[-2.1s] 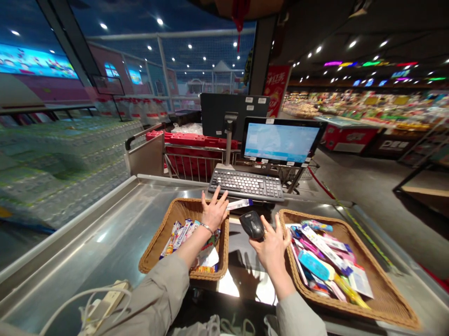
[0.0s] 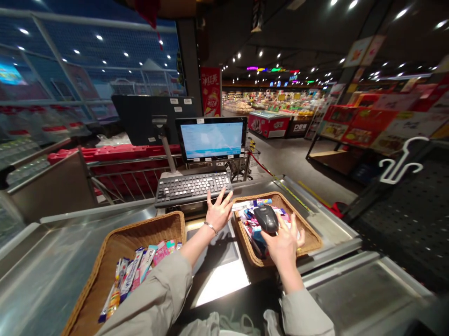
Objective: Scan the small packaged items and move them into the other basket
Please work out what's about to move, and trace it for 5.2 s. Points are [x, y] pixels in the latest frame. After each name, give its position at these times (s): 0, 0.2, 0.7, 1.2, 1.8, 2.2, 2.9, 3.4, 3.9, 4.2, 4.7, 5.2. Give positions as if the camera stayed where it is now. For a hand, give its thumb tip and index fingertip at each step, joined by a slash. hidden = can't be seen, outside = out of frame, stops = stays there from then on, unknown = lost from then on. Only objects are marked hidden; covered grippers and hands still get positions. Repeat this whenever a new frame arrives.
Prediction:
black handheld barcode scanner: [267, 219] [278, 221] [295, 226] [285, 222] [246, 214] [223, 217] [210, 222] stops
white and dark blue toothbrush pack: [241, 205] [248, 208] [264, 213] [264, 217] stops
pink flat packet: [161, 255] [161, 255] [161, 255] [161, 255] [161, 255] [161, 255] [161, 255] [161, 255] [161, 258] [162, 255] [169, 251] [166, 241]
left hand: [232, 210]/[236, 204] [238, 211]/[242, 206] [254, 217]/[258, 212] [249, 216]/[249, 205] [209, 220]/[208, 209] [175, 234]/[175, 222] [152, 255]/[161, 247] [159, 254]/[169, 250] [162, 258]/[170, 251] [163, 260]/[170, 246] [172, 263]/[173, 247] [166, 247]/[169, 233]
right hand: [263, 225]/[273, 217] [275, 227]/[285, 218] [290, 230]/[301, 225] [280, 227]/[291, 220] [243, 220]/[249, 214] [221, 225]/[225, 217] [209, 230]/[215, 221] [213, 230]/[220, 222] [213, 230]/[218, 224] stops

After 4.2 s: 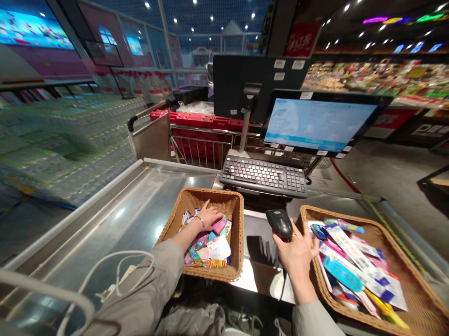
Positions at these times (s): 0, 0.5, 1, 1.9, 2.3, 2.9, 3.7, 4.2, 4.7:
black handheld barcode scanner: [280, 224] [281, 225] [278, 222] [266, 219] [266, 221] [268, 225] [267, 225] [286, 226] [314, 234]
pink flat packet: [218, 225] [223, 223] [224, 215] [230, 203] [237, 203] [245, 204] [246, 202] [260, 203] [284, 207]
left hand: [215, 227]/[223, 218] [221, 233]/[224, 219] [220, 218]/[225, 207] [222, 205]/[226, 195] [230, 205]/[234, 194] [236, 206]/[242, 195] [238, 206]/[242, 193] [252, 206]/[256, 193] [268, 204]/[279, 196]
right hand: [277, 231]/[282, 226] [279, 233]/[283, 227] [276, 230]/[280, 227] [266, 228]/[267, 223] [267, 231]/[268, 227] [269, 235]/[270, 231] [269, 236]/[268, 233] [285, 236]/[287, 229] [311, 244]/[314, 237]

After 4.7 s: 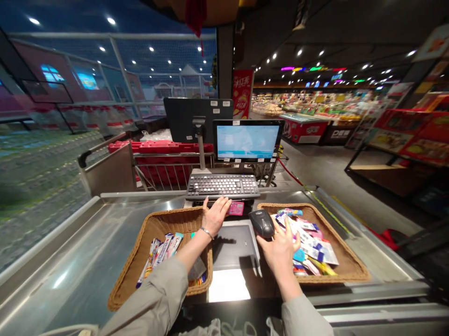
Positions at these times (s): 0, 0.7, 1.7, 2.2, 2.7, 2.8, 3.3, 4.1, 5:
black handheld barcode scanner: [262, 224] [290, 229] [340, 255] [346, 257] [307, 232] [297, 229] [263, 222] [241, 224] [240, 226]
pink flat packet: [236, 208] [261, 211] [291, 225] [303, 230] stops
left hand: [225, 210]/[232, 200] [253, 211]/[260, 203] [283, 222]/[292, 216] [296, 225]/[298, 208] [272, 222]/[272, 202] [264, 221]/[265, 202] [221, 222]/[218, 207] [185, 241]/[186, 230] [171, 249]/[169, 245]
right hand: [260, 233]/[262, 227] [287, 235]/[295, 229] [332, 256]/[344, 256] [339, 260]/[353, 258] [303, 237]/[315, 233] [293, 234]/[305, 229] [261, 230]/[264, 224] [238, 231]/[243, 227] [238, 233]/[243, 228]

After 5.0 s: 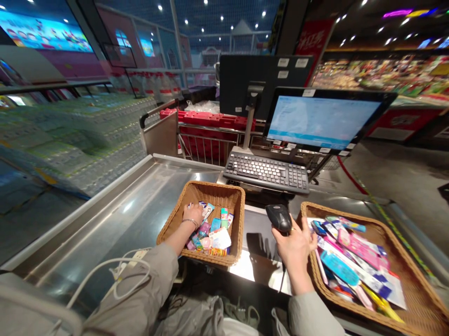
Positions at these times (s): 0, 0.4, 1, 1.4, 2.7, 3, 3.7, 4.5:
black handheld barcode scanner: [279, 218] [279, 218] [279, 220] [281, 220] [288, 222] [288, 223] [288, 223] [282, 217]
white and dark blue toothbrush pack: [206, 213] [206, 213] [211, 213] [209, 217] [221, 216] [222, 213] [224, 212] [225, 199]
left hand: [203, 215]/[202, 211] [201, 218]/[197, 215] [205, 215]/[208, 214] [205, 209]/[208, 207] [218, 219]/[218, 217] [215, 216]/[216, 213] [220, 216]/[219, 210] [218, 202]/[220, 198]
right hand: [276, 225]/[281, 221] [276, 225]/[280, 221] [277, 226]/[281, 222] [279, 227]/[284, 221] [285, 230]/[289, 225] [285, 231]/[289, 226] [285, 232]/[290, 226] [280, 227]/[285, 220]

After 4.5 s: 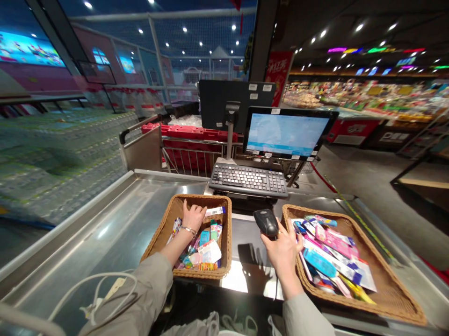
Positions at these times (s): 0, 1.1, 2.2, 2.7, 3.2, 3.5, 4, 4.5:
black handheld barcode scanner: [266, 222] [266, 221] [268, 223] [265, 224] [266, 225] [268, 227] [286, 230] [310, 238]
white and dark blue toothbrush pack: [213, 211] [231, 199] [245, 201] [246, 201] [248, 201] [250, 201] [259, 203] [278, 207]
left hand: [206, 215]/[208, 210] [223, 203]/[226, 195] [238, 203]/[241, 195] [238, 203]/[242, 195] [241, 202]/[243, 195] [243, 203]/[245, 195] [252, 204]/[255, 197] [272, 207]/[276, 200]
right hand: [265, 232]/[269, 225] [266, 231]/[268, 225] [268, 233]/[268, 227] [266, 234]/[266, 228] [267, 236]/[265, 230] [269, 238]/[268, 231] [285, 240]/[286, 235] [308, 247]/[310, 245]

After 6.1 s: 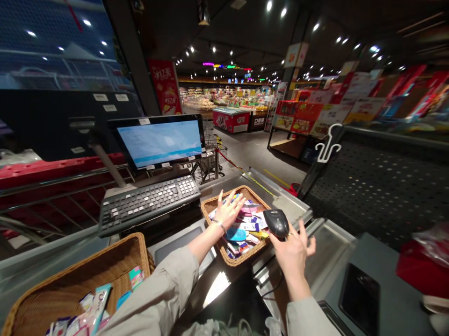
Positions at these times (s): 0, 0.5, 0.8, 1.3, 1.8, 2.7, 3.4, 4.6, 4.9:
black handheld barcode scanner: [276, 223] [256, 216] [230, 214] [193, 225] [176, 232] [179, 236] [183, 235] [177, 236] [176, 237]
slim light blue packet: [124, 299] [124, 299] [124, 299] [124, 299] [124, 299] [124, 299] [121, 308] [101, 289] [98, 275]
left hand: [237, 208]/[246, 202] [220, 210]/[225, 202] [197, 217]/[200, 207] [150, 246]/[152, 232] [108, 282]/[114, 264] [125, 313]/[123, 305] [130, 317]/[125, 303] [101, 293]/[103, 290] [94, 286]/[102, 273]
right hand: [272, 228]/[276, 227] [251, 223]/[258, 218] [227, 222]/[234, 214] [192, 234]/[196, 225] [175, 242]/[180, 235] [178, 246]/[183, 235] [181, 244]/[187, 239] [175, 247]/[182, 237] [176, 248]/[180, 239]

